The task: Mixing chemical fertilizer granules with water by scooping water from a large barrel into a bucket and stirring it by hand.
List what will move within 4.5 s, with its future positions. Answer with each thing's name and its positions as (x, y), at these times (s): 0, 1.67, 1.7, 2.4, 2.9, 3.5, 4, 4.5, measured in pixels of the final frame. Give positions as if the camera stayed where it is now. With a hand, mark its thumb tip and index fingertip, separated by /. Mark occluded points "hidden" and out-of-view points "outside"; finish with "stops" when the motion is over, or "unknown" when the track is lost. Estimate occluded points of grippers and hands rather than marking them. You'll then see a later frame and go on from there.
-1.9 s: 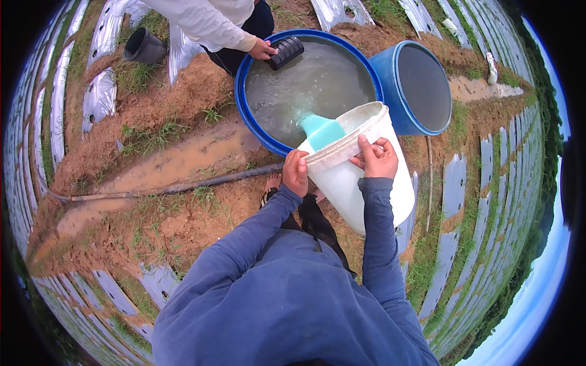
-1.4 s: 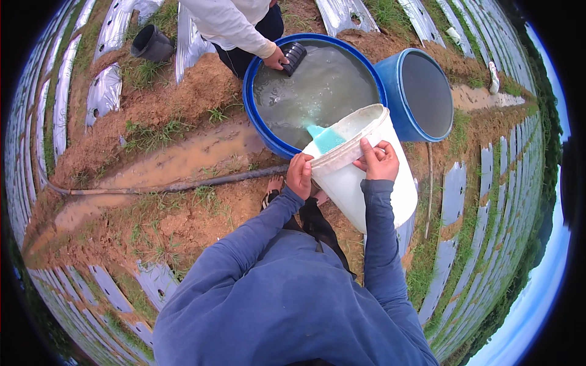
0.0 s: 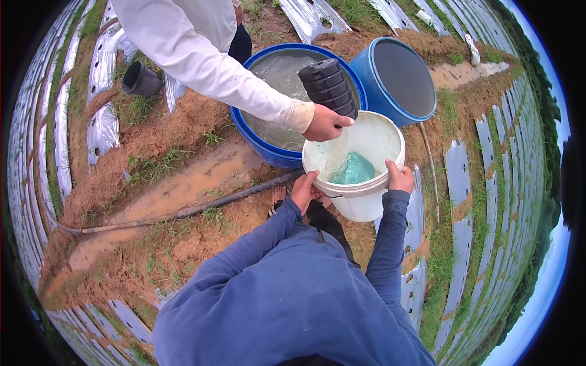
left hand: (315, 172)/(321, 177) (309, 156)/(317, 168) (309, 155)/(317, 168) (309, 157)/(317, 168) (306, 156)/(315, 166) (306, 157)/(315, 167) (306, 158)/(316, 168) (309, 164)/(320, 173)
right hand: (387, 162)/(392, 166) (380, 126)/(388, 135) (380, 126)/(389, 135) (379, 130)/(387, 137) (376, 128)/(385, 135) (376, 128)/(384, 134) (374, 123)/(384, 129) (378, 132)/(387, 139)

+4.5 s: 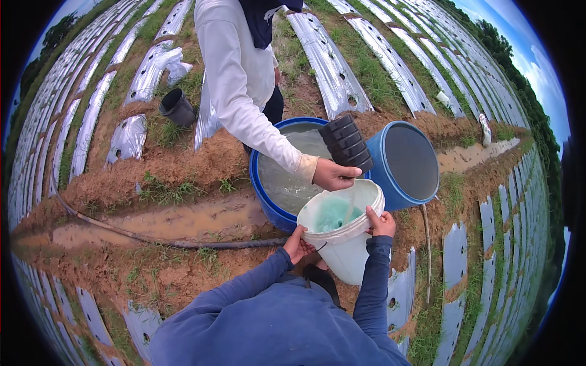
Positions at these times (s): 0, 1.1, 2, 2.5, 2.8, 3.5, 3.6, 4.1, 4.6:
white plastic bucket: (344, 229) (325, 210) (322, 209) (323, 208) (323, 211) (325, 210) (322, 206) (332, 217) (333, 212)
left hand: (304, 227)/(313, 236) (284, 239)/(286, 230) (279, 224)/(272, 226) (278, 223)/(273, 225) (279, 223)/(280, 226) (343, 223)/(343, 220) (337, 228)/(336, 222) (302, 224)/(298, 219) (291, 210)/(287, 203)
right hand: (368, 207)/(375, 214) (363, 240)/(369, 233) (354, 236)/(358, 231) (355, 236)/(358, 232) (357, 237)/(360, 233) (354, 241)/(357, 233) (354, 241)/(356, 233) (355, 249)/(359, 244) (355, 244)/(358, 239)

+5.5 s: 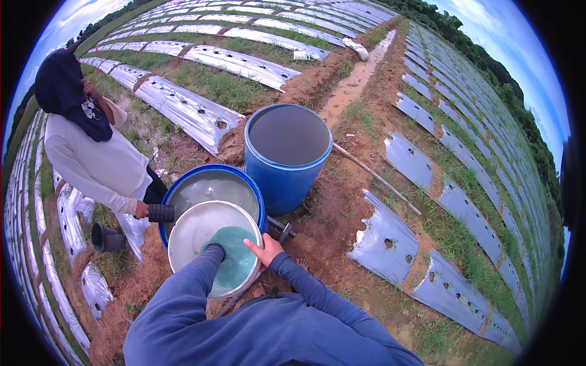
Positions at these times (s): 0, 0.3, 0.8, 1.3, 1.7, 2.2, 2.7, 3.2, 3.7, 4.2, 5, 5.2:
white plastic bucket: (217, 247) (218, 246) (218, 244) (217, 246) (215, 244) (203, 251) (217, 241) (223, 243) (234, 237) (235, 238) (215, 240) (212, 241)
left hand: (224, 257)/(221, 251) (232, 260)/(229, 257) (231, 251)/(227, 245) (243, 262)/(239, 256) (235, 236)/(230, 230) (249, 264)/(247, 260) (237, 257)/(234, 257) (237, 258)/(232, 247) (226, 263)/(219, 260) (219, 263)/(212, 259) (237, 248)/(234, 238) (237, 256)/(234, 246)
right hand: (248, 242)/(260, 245) (249, 238)/(260, 243) (250, 235)/(260, 240) (250, 236)/(261, 241) (249, 234)/(258, 237) (247, 235)/(257, 240) (246, 240)/(258, 235) (246, 247)/(257, 238) (243, 244)/(254, 236) (242, 241)/(253, 235) (247, 234)/(255, 233) (245, 231)/(252, 230)

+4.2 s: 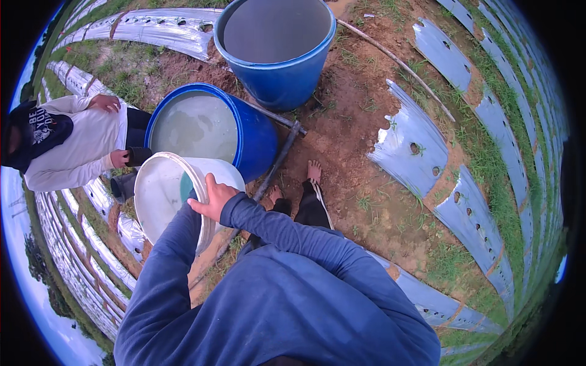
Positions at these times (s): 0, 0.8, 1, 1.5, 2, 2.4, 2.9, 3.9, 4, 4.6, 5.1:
white plastic bucket: (187, 199) (176, 197) (172, 200) (180, 199) (180, 202) (178, 199) (175, 201) (198, 188) (198, 187) (194, 189) (180, 206)
left hand: (207, 197)/(202, 192) (219, 180)/(216, 168) (225, 186)/(221, 174) (231, 183)/(233, 168) (231, 193)/(231, 184) (241, 174)/(236, 165) (235, 167)/(225, 161) (217, 156)/(209, 151) (216, 156)/(211, 150) (236, 156)/(234, 152) (222, 158)/(221, 156)
right hand: (193, 202)/(212, 184) (201, 188)/(216, 179) (196, 187)/(210, 178) (187, 159)/(189, 144) (193, 158)/(192, 149) (191, 160)/(191, 150) (188, 163)/(188, 153) (201, 153)/(197, 141) (202, 151)/(199, 139) (199, 155)/(196, 143) (192, 162)/(188, 150)

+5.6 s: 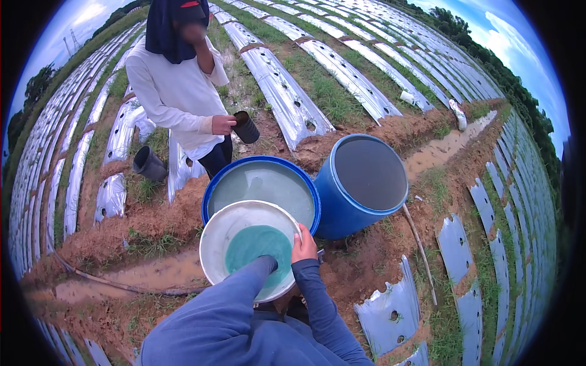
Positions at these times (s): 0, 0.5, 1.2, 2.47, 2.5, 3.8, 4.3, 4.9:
white plastic bucket: (252, 250) (254, 245) (249, 248) (234, 248) (255, 247) (250, 247) (253, 246) (256, 246)
left hand: (276, 265)/(274, 262) (264, 244)/(260, 238) (281, 251)/(279, 246) (243, 236)/(243, 231) (249, 241)/(248, 235) (252, 258)/(249, 255) (278, 267)/(275, 264) (269, 245)/(269, 236)
right hand: (299, 234)/(302, 225) (296, 230)/(299, 221) (295, 228)/(297, 218) (281, 221)/(281, 212) (290, 224)/(292, 216) (290, 229)/(293, 220) unknown

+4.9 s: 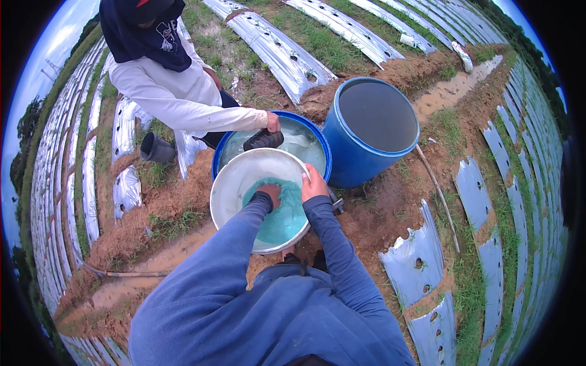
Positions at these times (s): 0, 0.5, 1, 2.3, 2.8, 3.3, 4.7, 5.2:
white plastic bucket: (262, 199) (256, 197) (256, 199) (257, 200) (266, 210) (291, 217) (295, 215) (289, 221)
left hand: (279, 198)/(278, 188) (291, 190)/(296, 191) (269, 190)/(260, 192) (215, 193)/(209, 178) (231, 203)/(232, 190) (254, 223)/(252, 216) (262, 215)/(261, 208) (250, 212)/(254, 205)
right hand: (304, 175)/(306, 166) (297, 173)/(299, 164) (299, 175)/(302, 166) (305, 198)/(313, 199) (307, 220)/(312, 219) (314, 214)/(325, 214) (303, 198)/(315, 192) (278, 202)/(292, 194)

